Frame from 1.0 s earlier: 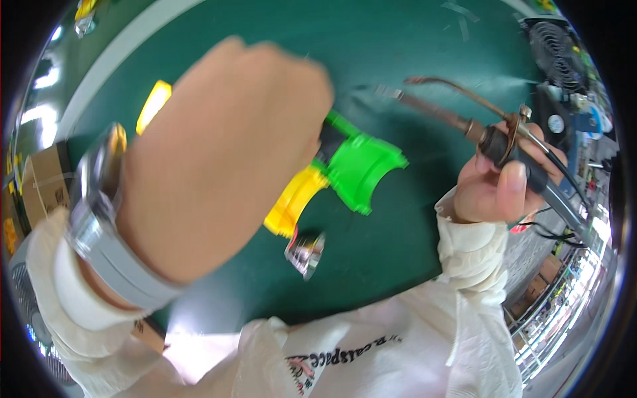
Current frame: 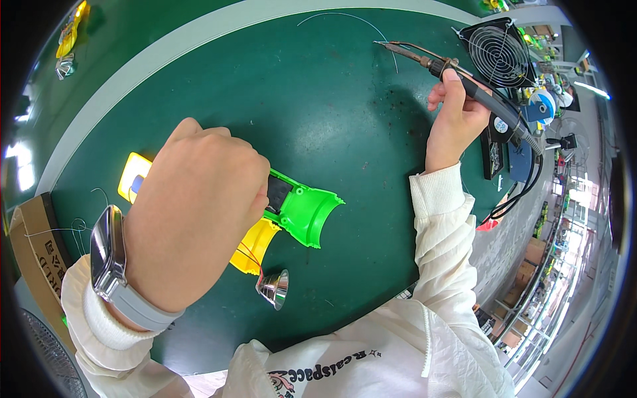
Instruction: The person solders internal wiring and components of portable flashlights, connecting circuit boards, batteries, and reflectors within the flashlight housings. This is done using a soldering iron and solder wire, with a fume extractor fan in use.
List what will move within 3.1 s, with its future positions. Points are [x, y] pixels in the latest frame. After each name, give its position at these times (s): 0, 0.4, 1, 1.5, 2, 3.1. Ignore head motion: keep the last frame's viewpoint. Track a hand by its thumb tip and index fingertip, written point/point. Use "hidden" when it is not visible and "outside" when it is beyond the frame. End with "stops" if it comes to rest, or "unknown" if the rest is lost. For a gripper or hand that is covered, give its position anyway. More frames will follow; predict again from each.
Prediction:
black-handled soldering iron: [466, 86] [465, 87] [466, 86] [470, 86] [478, 94] [399, 197]
left hand: [248, 195]/[239, 198] [249, 196]/[238, 200] [248, 195]/[238, 199] [246, 193]/[235, 197] [246, 191]/[235, 195] [262, 183]/[251, 182]
right hand: [447, 67]/[457, 76] [447, 69]/[455, 76] [450, 68]/[454, 76] [452, 67]/[460, 77] [465, 79]/[469, 84] [377, 219]/[401, 175]

